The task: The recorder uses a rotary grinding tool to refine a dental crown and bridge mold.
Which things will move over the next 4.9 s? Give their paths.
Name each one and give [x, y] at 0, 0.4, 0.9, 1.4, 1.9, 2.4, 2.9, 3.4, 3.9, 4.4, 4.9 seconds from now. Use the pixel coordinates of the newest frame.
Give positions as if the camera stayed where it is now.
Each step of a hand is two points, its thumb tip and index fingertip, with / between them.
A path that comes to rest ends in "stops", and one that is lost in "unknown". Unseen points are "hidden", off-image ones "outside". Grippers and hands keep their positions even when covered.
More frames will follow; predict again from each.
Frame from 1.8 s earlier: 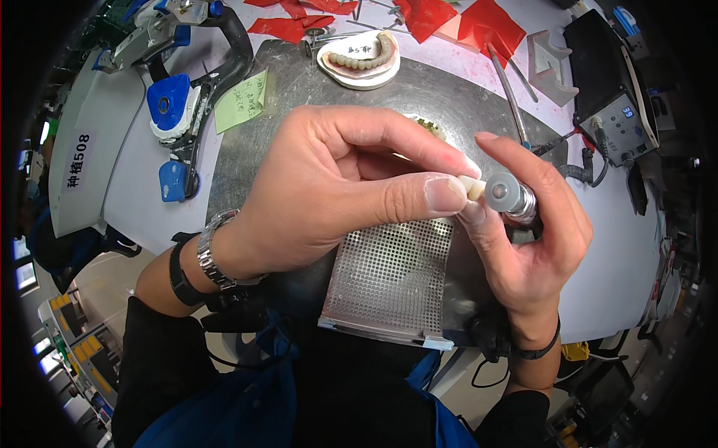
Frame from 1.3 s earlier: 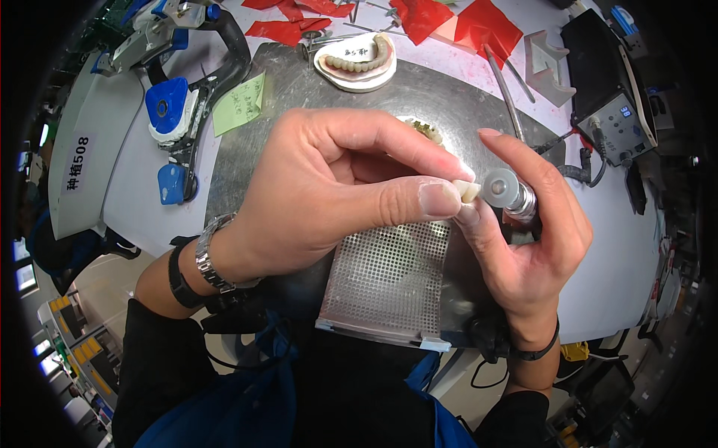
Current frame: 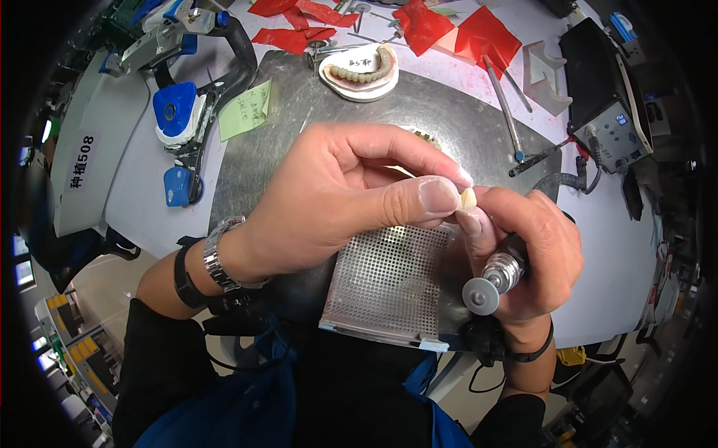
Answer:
rotary grinding handpiece: [504, 268] [522, 218] [504, 205] [504, 208] [503, 211] [503, 213] [502, 214] [513, 214] [508, 220] stops
small ivory dental crown piece: [468, 199] [462, 188] [460, 191] [459, 190] [459, 188] [462, 188] [460, 188] [462, 193] stops
left hand: [436, 198]/[447, 176] [438, 210]/[448, 166] [431, 210]/[440, 169] [436, 208]/[442, 168] [438, 199]/[441, 164] [437, 193]/[437, 162] [433, 192]/[435, 160] [435, 196]/[436, 163] stops
right hand: [457, 211]/[478, 189] [459, 199]/[497, 166] [459, 196]/[481, 155] [457, 197]/[477, 152] [452, 203]/[472, 158] [461, 205]/[484, 166] [459, 208]/[483, 172] [464, 203]/[490, 163] [461, 212]/[482, 169] [457, 209]/[482, 167] [457, 209]/[482, 160]

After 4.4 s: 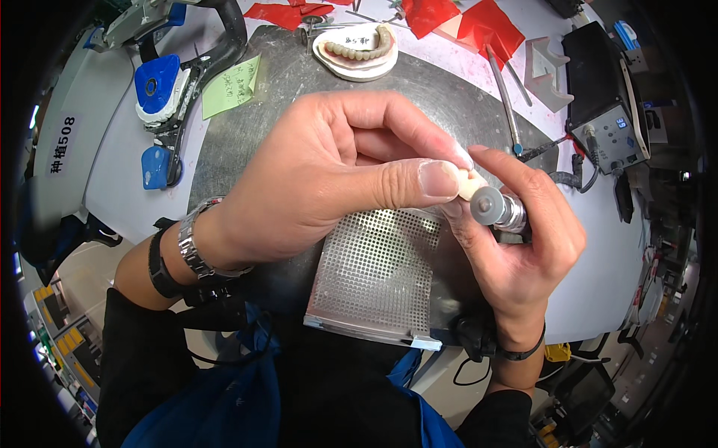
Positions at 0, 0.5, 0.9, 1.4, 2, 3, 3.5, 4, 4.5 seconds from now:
rotary grinding handpiece: [509, 215] [512, 216] [515, 217] [512, 249] [508, 269] [529, 196] [501, 181] [489, 209] [526, 261]
small ivory dental crown piece: [470, 184] [471, 185] [472, 189] [469, 187] [464, 184] [412, 104] hidden hidden hidden
plaster dental model with gold-based bridge: hidden hidden hidden hidden hidden [398, 153] [398, 153] [429, 146] [466, 169]
left hand: [442, 181]/[444, 151] [442, 183]/[442, 153] [445, 182]/[444, 151] [449, 170]/[452, 155] [438, 186]/[448, 156] [400, 86]/[397, 77] [417, 138]/[417, 111] [419, 169]/[438, 88] [426, 197]/[469, 120]
right hand: [454, 199]/[483, 156] [454, 199]/[485, 149] [457, 203]/[483, 150] [443, 222]/[480, 184] [454, 203]/[494, 174] [484, 176]/[514, 170] [488, 166]/[505, 167] [446, 193]/[480, 138] [475, 204]/[523, 152]

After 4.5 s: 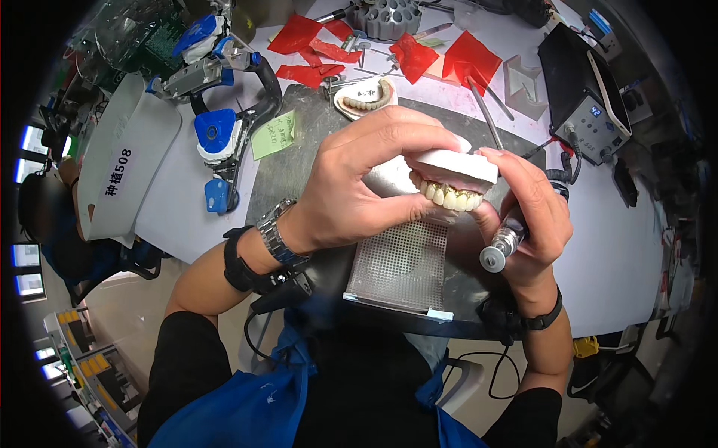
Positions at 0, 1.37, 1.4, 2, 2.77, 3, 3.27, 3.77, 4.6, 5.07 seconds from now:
rotary grinding handpiece: [508, 236] [501, 238] [501, 237] [502, 241] [506, 242] [507, 243] [505, 243] [507, 241] [490, 244] [489, 248]
plaster dental model with gold-based bridge: [451, 177] [445, 180] [445, 180] [444, 185] [446, 185] [448, 183] [446, 182] [447, 181] [423, 190] [435, 199]
left hand: [426, 202]/[444, 141] [415, 191]/[447, 146] [415, 191]/[447, 147] [417, 199]/[446, 152] [411, 208]/[442, 149] [415, 209]/[445, 148] [417, 207]/[442, 146] [418, 209]/[442, 143] [416, 168]/[436, 129] [412, 163]/[442, 125]
right hand: [462, 201]/[488, 156] [456, 200]/[481, 156] [457, 201]/[481, 157] [454, 202]/[483, 157] [458, 203]/[485, 155] [455, 202]/[485, 155] [455, 200]/[485, 154] [463, 199]/[491, 151] [424, 234]/[470, 182] [447, 217]/[477, 171]

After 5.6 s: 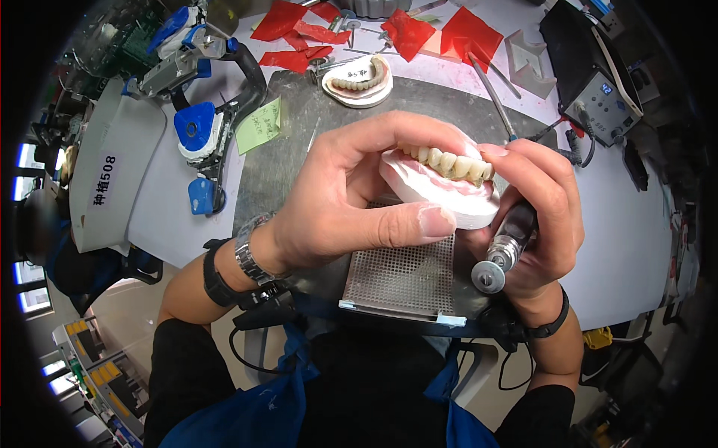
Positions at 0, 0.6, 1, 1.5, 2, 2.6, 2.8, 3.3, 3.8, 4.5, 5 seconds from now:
rotary grinding handpiece: [508, 244] [505, 208] [523, 138] [524, 136] [510, 193] [504, 200] [504, 200] [506, 200] [508, 203] [509, 199] [506, 209]
small ivory dental crown piece: hidden hidden hidden hidden [459, 180] [458, 187] [459, 187] [462, 187] [462, 189] stops
plaster dental model with gold-based bridge: [443, 183] [438, 165] [426, 146] [426, 139] stops
left hand: [439, 231]/[457, 145] [426, 206]/[438, 140] [415, 184]/[424, 151] [419, 165]/[425, 148] [433, 191]/[445, 155] [441, 202]/[445, 165] unknown
right hand: [452, 207]/[491, 152] [450, 192]/[480, 135] [489, 148]/[514, 122] [492, 142]/[507, 123] [446, 195]/[481, 152] [448, 204]/[472, 162] [450, 205]/[470, 161] [452, 204]/[474, 159] [460, 205]/[478, 159] [458, 206]/[476, 156] [451, 210]/[469, 159]

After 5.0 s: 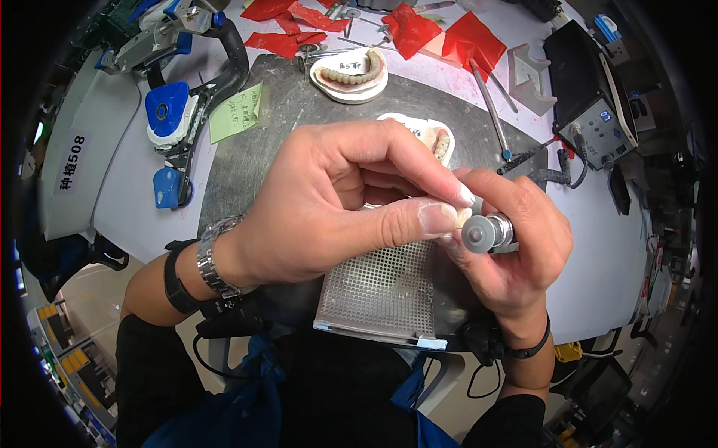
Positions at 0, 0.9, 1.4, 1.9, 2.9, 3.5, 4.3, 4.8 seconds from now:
rotary grinding handpiece: [499, 232] [502, 228] [508, 223] [506, 224] [509, 235] [517, 195] [511, 233] [512, 247]
small ivory dental crown piece: [462, 216] [461, 216] [462, 217] [462, 219] [453, 202] [423, 169] hidden hidden
plaster dental model with gold-based bridge: [422, 138] [422, 138] [422, 138] [422, 138] [422, 138] [422, 138] [433, 170] [437, 167]
left hand: [436, 231]/[443, 195] [433, 235]/[438, 196] [430, 232]/[433, 201] [428, 232]/[430, 203] [428, 213]/[429, 181] [402, 178]/[415, 158] [435, 220]/[431, 144] [444, 222]/[437, 112]
right hand: [439, 226]/[468, 175] [440, 224]/[468, 170] [455, 220]/[476, 162] [453, 216]/[477, 157] [436, 223]/[476, 196] [471, 173]/[498, 178] [457, 204]/[480, 146] [440, 219]/[499, 160]

